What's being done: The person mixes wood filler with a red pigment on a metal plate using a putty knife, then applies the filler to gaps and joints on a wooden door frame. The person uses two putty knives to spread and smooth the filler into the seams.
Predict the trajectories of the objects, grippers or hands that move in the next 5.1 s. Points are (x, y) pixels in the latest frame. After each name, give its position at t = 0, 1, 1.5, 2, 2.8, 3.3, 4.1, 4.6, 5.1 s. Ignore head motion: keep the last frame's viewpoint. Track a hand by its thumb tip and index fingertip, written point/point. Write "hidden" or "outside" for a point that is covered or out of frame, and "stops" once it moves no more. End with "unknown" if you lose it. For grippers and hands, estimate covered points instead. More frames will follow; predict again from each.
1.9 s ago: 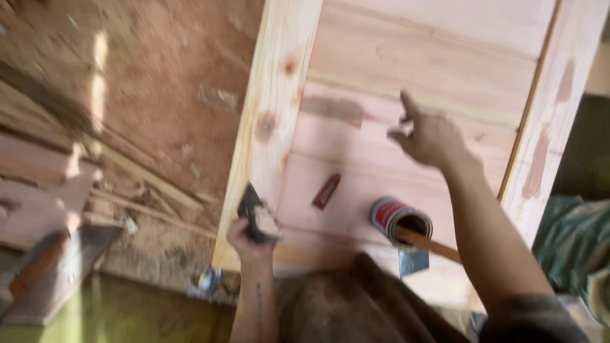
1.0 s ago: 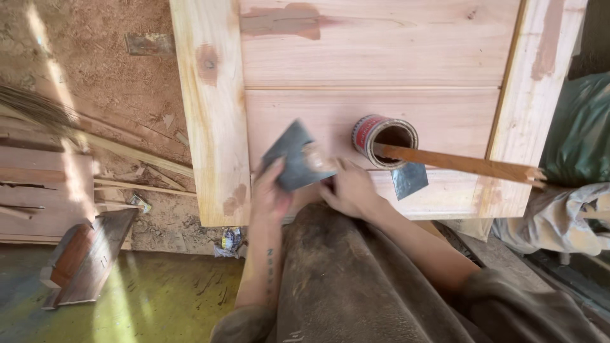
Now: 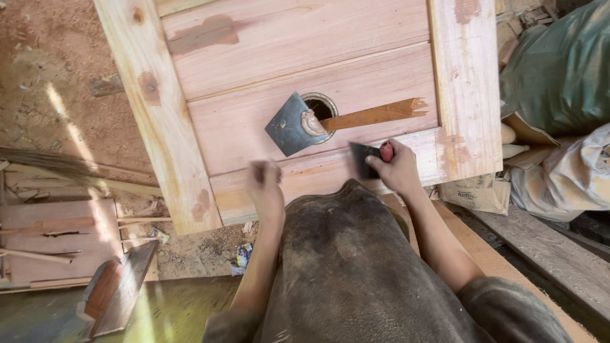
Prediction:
small red pigment tube: (387, 152) (323, 213) (339, 241) (339, 248) (332, 230) (338, 212) (342, 232) (343, 230) (338, 229)
flat metal putty scraper: (366, 160) (399, 194) (424, 227) (421, 239) (409, 232) (417, 225) (411, 230) (411, 228) (408, 223)
left hand: (273, 152)/(274, 156) (327, 213)/(336, 188) (345, 249)/(346, 231) (341, 247)/(345, 235) (333, 225)/(338, 216) (335, 209)/(343, 194) (345, 235)/(347, 222) (344, 229)/(348, 221) (338, 223)/(342, 218)
right hand: (365, 157)/(379, 154) (408, 188)/(407, 181) (420, 233)/(429, 196) (417, 250)/(433, 200) (400, 239)/(421, 185) (414, 226)/(436, 172) (406, 232)/(428, 179) (406, 232)/(431, 178) (408, 223)/(430, 181)

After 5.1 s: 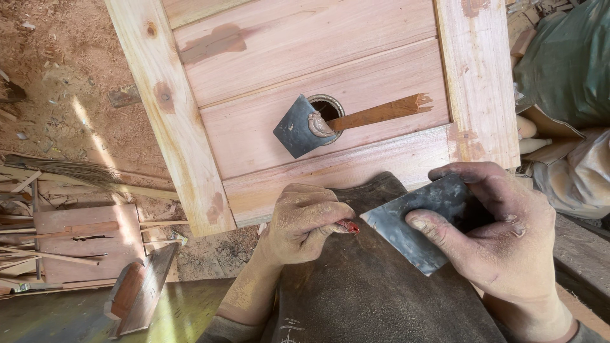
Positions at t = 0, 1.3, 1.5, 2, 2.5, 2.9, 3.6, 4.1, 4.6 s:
small red pigment tube: (344, 226) (396, 207) (398, 201) (418, 193) (427, 201) (407, 229) (404, 229) (408, 228) (415, 224)
flat metal putty scraper: (419, 221) (515, 165) (523, 179) (493, 194) (477, 193) (465, 239) stops
left hand: (344, 220)/(349, 215) (401, 202)/(392, 195) (402, 196)/(394, 190) (416, 187)/(419, 186) (425, 199)/(425, 192) (405, 228)/(405, 215) (395, 219)/(402, 215) (397, 216)/(406, 214) (409, 216)/(410, 211)
right hand: (415, 218)/(437, 175) (521, 163)/(514, 147) (530, 160)/(529, 154) (510, 177)/(511, 176) (488, 183)/(496, 162) (467, 227)/(465, 186) (470, 232)/(475, 187) (468, 231)/(471, 186) (467, 227)/(474, 184)

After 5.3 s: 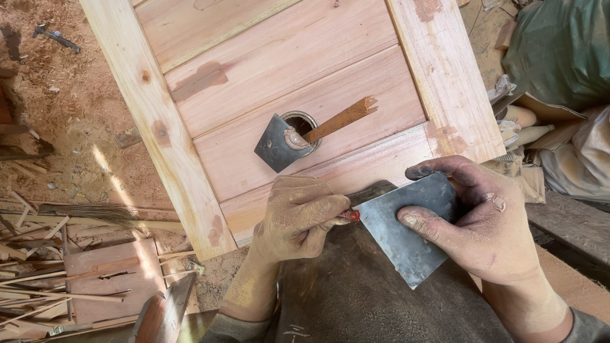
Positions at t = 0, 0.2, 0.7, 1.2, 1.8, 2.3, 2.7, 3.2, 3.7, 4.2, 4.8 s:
small red pigment tube: (345, 216) (345, 215) (344, 211) (344, 204) (343, 187) (270, 169) (255, 152) (263, 143) stops
metal mixing plate with filler: (282, 144) (282, 144) (282, 144) (282, 144) (282, 144) (282, 144) (282, 144) (278, 141) (255, 168) stops
flat metal putty scraper: (410, 227) (410, 226) (407, 221) (402, 219) (394, 202) (419, 189) (390, 182) (339, 192) (315, 181) (253, 198) (283, 196)
left hand: (346, 211)/(345, 206) (347, 214)/(343, 206) (338, 208)/(343, 200) (340, 201)/(343, 198) (334, 192)/(333, 191) (267, 159)/(276, 160) (234, 142)/(229, 123) (256, 146)/(253, 130) (224, 178)/(227, 156) (216, 190)/(218, 156) (221, 189)/(225, 156)
right hand: (406, 215)/(412, 179) (405, 217)/(411, 179) (403, 215)/(415, 177) (400, 217)/(416, 189) (390, 193)/(399, 167) (428, 174)/(428, 155) (405, 174)/(408, 171) (381, 178)/(359, 172) (341, 186)/(327, 165) (260, 242)/(251, 205) (293, 235)/(282, 203)

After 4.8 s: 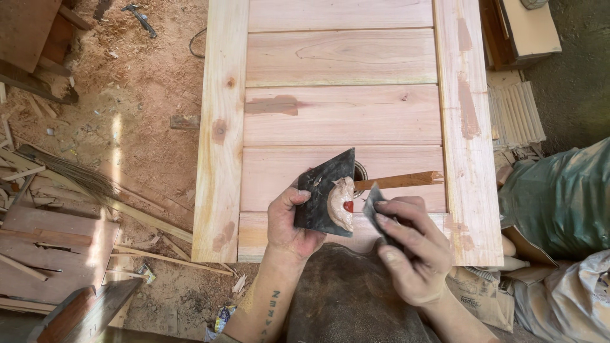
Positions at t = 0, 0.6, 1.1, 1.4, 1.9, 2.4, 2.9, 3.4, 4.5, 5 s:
metal mixing plate with filler: (327, 193) (338, 190) (330, 189) (330, 192) (322, 195) (330, 218) (329, 207) (287, 203) (230, 202) (231, 204)
flat metal putty scraper: (384, 216) (392, 236) (378, 243) (387, 237) (418, 226) (395, 213) (370, 225) (284, 207) (226, 200) (221, 214)
left hand: (306, 195)/(317, 171) (314, 197)/(317, 175) (306, 195)/(310, 176) (306, 197)/(309, 181) (294, 201)/(308, 175) (296, 210)/(313, 181) (296, 206)/(307, 188) (250, 210)/(257, 198) (184, 211)/(194, 214) (180, 210)/(194, 217)
right hand: (383, 250)/(379, 222) (414, 249)/(393, 232) (382, 252)/(377, 237) (416, 236)/(395, 234) (425, 218)/(428, 208) (382, 210)/(388, 164) (354, 221)/(360, 181) (302, 209)/(281, 207) (248, 211)/(218, 209) (246, 211)/(205, 215)

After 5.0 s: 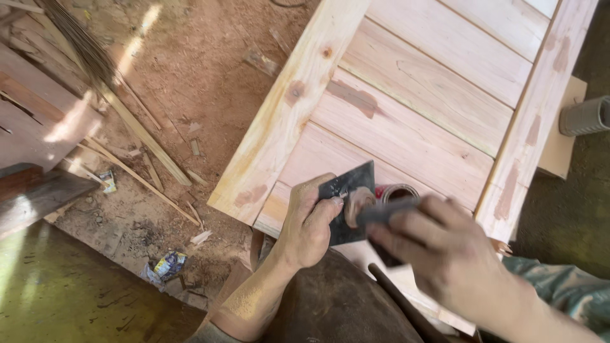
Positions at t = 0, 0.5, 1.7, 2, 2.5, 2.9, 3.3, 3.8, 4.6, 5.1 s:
metal mixing plate with filler: (348, 203) (362, 213) (369, 205) (368, 206) (365, 200) (366, 197) (366, 196) (379, 205) (395, 216) (398, 199)
flat metal putty scraper: (386, 226) (394, 227) (406, 210) (410, 237) (411, 212) (392, 230) (399, 221) (421, 227) (429, 231) (423, 223)
left hand: (334, 197)/(337, 208) (345, 189)/(348, 218) (354, 189)/(356, 202) (357, 189)/(361, 202) (352, 182)/(355, 195) (355, 179)/(352, 196) (354, 175)/(354, 195) (370, 186)/(378, 202) (384, 194)/(385, 205) (387, 177)/(385, 195)
right hand: (411, 235)/(374, 220) (419, 244)/(383, 224) (440, 223)/(406, 218) (425, 246)/(398, 234) (436, 220)/(388, 213) (411, 226)/(391, 216) (418, 231)/(388, 211) (441, 231)/(409, 227) (456, 256)/(429, 235) (425, 230)/(414, 204)

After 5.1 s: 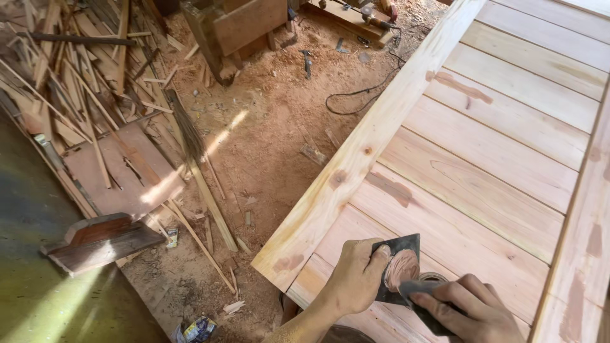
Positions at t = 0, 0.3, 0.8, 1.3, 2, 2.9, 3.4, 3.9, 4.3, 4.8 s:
metal mixing plate with filler: (396, 270) (398, 269) (406, 271) (399, 277) (406, 272) (408, 276) (410, 280) (407, 289) (403, 291) (401, 292)
flat metal putty scraper: (427, 302) (435, 287) (448, 279) (443, 293) (443, 280) (430, 297) (429, 305) (435, 314) (454, 305) (454, 307)
left hand: (386, 248)/(387, 265) (387, 248)/(388, 262) (396, 250)/(393, 265) (385, 258)/(387, 273) (396, 247)/(393, 263) (397, 249)/(394, 266) (400, 257)/(393, 272) (396, 270)/(397, 285) (393, 273)/(390, 291) (390, 273)/(388, 289)
right hand: (430, 311)/(418, 281) (456, 300)/(426, 279) (467, 300)/(445, 273) (458, 319)/(436, 288) (433, 308)/(431, 280) (440, 302)/(434, 283) (437, 305)/(427, 283) (469, 336)/(438, 305) (473, 327)/(430, 306) (477, 331)/(430, 307)

